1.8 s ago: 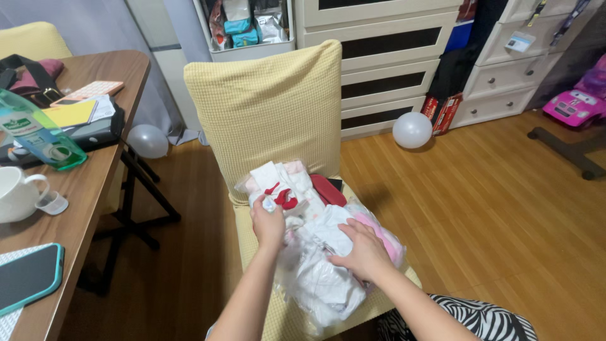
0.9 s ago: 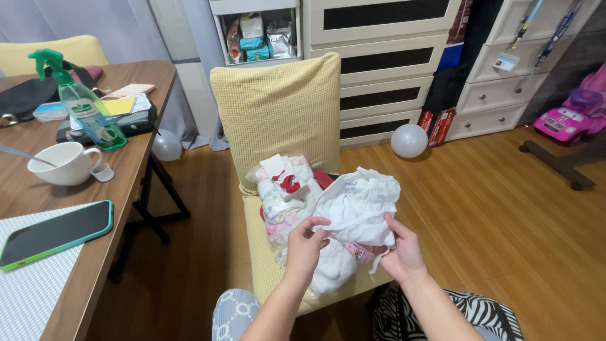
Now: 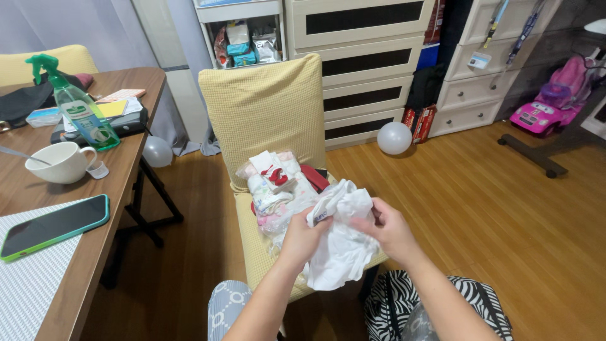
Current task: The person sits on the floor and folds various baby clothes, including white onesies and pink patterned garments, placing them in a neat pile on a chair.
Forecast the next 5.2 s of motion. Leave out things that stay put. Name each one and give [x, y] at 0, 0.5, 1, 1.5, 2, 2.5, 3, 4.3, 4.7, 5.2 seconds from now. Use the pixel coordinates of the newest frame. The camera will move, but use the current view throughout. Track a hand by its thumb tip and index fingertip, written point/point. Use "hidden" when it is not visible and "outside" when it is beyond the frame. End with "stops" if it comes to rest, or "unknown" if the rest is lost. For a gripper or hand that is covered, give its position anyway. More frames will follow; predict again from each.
white tie-front baby shirt: [341, 232] [362, 239] [367, 214] [344, 216] [343, 223] [351, 226] [342, 219] [332, 227] [347, 226] [364, 247]
left hand: [331, 220]/[333, 211] [336, 238]/[330, 195] [324, 211]/[319, 204] [296, 187]/[301, 189] [287, 186]/[295, 188] [290, 214]/[297, 194] [271, 221]/[292, 189] [252, 221]/[265, 198] [288, 209]/[278, 194] [329, 204]/[341, 197]
right hand: [355, 223]/[355, 212] [372, 225]/[354, 210] [398, 171]/[397, 167] [390, 181]/[388, 171] [408, 188]/[402, 175] [421, 182]/[414, 172] [421, 184]/[413, 176] [411, 176]/[394, 179] [406, 175]/[392, 179] [411, 187]/[393, 197]

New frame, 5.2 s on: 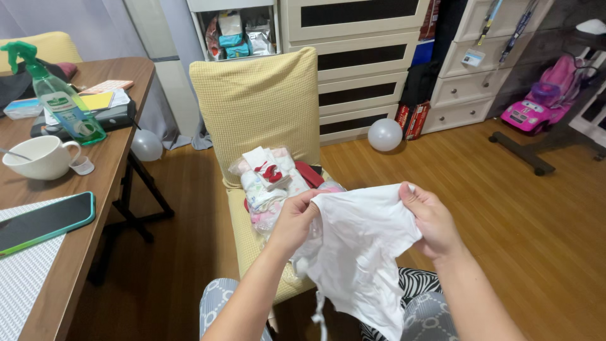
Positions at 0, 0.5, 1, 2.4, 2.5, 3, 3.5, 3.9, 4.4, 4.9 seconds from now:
white tie-front baby shirt: [358, 246] [346, 243] [332, 245] [334, 228] [336, 228] [340, 236] [335, 218] [318, 217] [319, 223] [320, 226]
left hand: [323, 203]/[335, 195] [313, 213]/[321, 211] [341, 199]/[351, 193] [306, 204]/[302, 195] [306, 207]/[302, 196] [295, 190]/[295, 196] [289, 168]/[288, 176] [277, 177]/[275, 179] [326, 224]/[321, 219] [307, 227]/[305, 225]
right hand: [405, 186]/[388, 196] [406, 185]/[381, 194] [352, 214]/[356, 185] [389, 186]/[401, 188] [387, 183]/[400, 187] [377, 181]/[387, 197] [372, 183]/[378, 183] [375, 185]/[376, 180] [349, 206]/[350, 199] [350, 222]/[355, 226]

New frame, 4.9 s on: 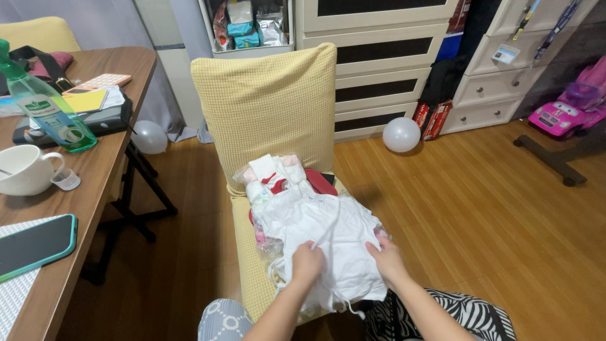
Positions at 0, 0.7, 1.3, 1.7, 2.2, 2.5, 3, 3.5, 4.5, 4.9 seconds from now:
white tie-front baby shirt: [331, 248] [332, 257] [337, 249] [343, 246] [333, 248] [328, 251] [338, 265] [334, 264] [324, 266] [294, 161]
left hand: [317, 248]/[315, 244] [337, 218]/[331, 212] [334, 207]/[337, 204] [335, 210]/[332, 192] [311, 229]/[307, 208] [306, 268]/[281, 254] [307, 274]/[297, 273] [307, 275]/[304, 249] [325, 246]/[323, 246] [267, 154]/[263, 156]
right hand: [365, 243]/[369, 246] [376, 229]/[384, 226] [378, 221]/[386, 219] [383, 223]/[387, 204] [378, 228]/[392, 210] [358, 260]/[376, 248] [369, 269]/[366, 257] [375, 271]/[370, 244] [351, 291]/[338, 278] [368, 253]/[364, 254]

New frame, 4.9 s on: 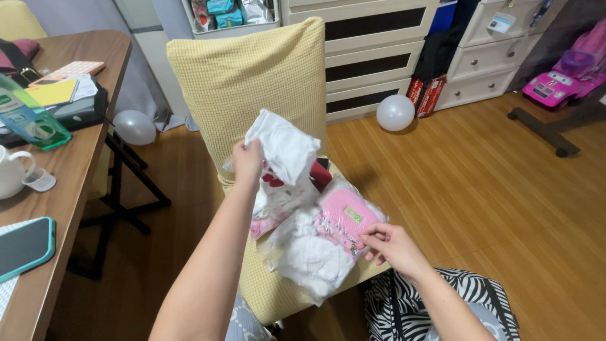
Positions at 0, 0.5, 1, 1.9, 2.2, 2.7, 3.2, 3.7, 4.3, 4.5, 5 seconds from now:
white tie-front baby shirt: [286, 147] [280, 164] stops
white tie-front baby shirt: [312, 260] [312, 260] [301, 265] [315, 267] [352, 287] [379, 295] [387, 304] [384, 317] [388, 298] [385, 296] [389, 312]
left hand: [258, 140]/[254, 143] [290, 273]/[282, 254] [277, 269]/[278, 266] [243, 268]/[273, 236] [279, 256]/[286, 232] [319, 275]/[318, 231] [321, 280]/[327, 259] [317, 275]/[325, 265] [321, 272]/[316, 270] [319, 271]/[312, 270] [342, 285]/[354, 276]
right hand: [365, 238]/[361, 239] [338, 271]/[324, 237] [339, 270]/[324, 235] [333, 256]/[322, 238] [375, 259]/[356, 247] [396, 234]/[377, 241] [400, 238]/[398, 241] [405, 237]/[403, 256] [398, 230]/[412, 248] [401, 222]/[406, 242] [421, 206]/[421, 229]

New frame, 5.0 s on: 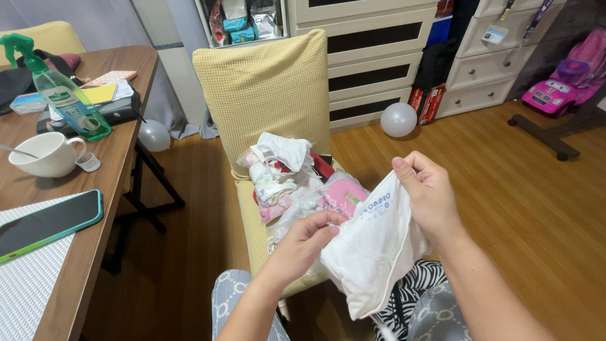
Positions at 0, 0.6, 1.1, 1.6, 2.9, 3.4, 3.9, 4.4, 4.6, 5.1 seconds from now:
white tie-front baby shirt: [374, 244] [362, 212] [358, 211] [350, 224] [345, 213] [345, 211] [340, 214] [341, 234] [336, 223] [333, 216]
left hand: [337, 229]/[347, 224] [292, 175]/[279, 173] [280, 153]/[286, 161] [277, 159]/[311, 163] [321, 208]/[321, 192] [306, 209]/[308, 186] [284, 220]/[297, 183] [293, 206]/[311, 196] [292, 218]/[305, 199] [285, 220]/[295, 190]
right hand: [397, 161]/[399, 181] [412, 205]/[411, 203] [437, 150]/[428, 149] [327, 200]/[320, 198] [368, 206]/[361, 183] [377, 207]/[366, 184] [390, 194]/[371, 185] [381, 221]/[367, 215] [388, 227]/[376, 208] [385, 223]/[377, 203]

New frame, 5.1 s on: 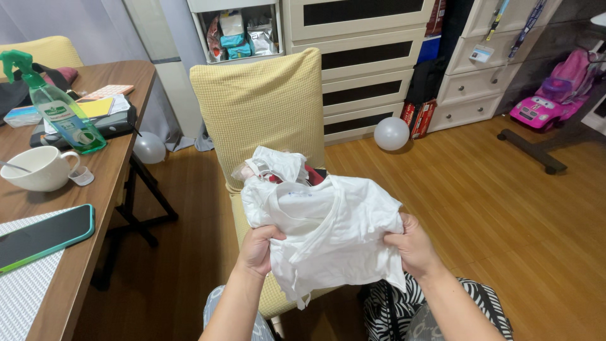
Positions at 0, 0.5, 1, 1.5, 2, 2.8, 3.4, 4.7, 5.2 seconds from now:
white tie-front baby shirt: [329, 232] [306, 227] [318, 235] [338, 250] [344, 240] [361, 242] [358, 243] [348, 236] [331, 241]
left hand: [282, 236]/[292, 206] [301, 238]/[308, 205] [268, 202]/[286, 193] [276, 217]/[278, 199] [263, 209]/[262, 199] [262, 229]/[289, 220] [262, 233]/[286, 211] [333, 222]/[336, 208] [311, 208]/[323, 201]
right hand: [381, 239]/[373, 219] [334, 230]/[335, 206] [376, 224]/[374, 216] [411, 193]/[407, 197] [432, 184]/[427, 186] [450, 179]/[447, 176] [454, 185]/[450, 181] [336, 231]/[323, 213] [356, 212]/[352, 211]

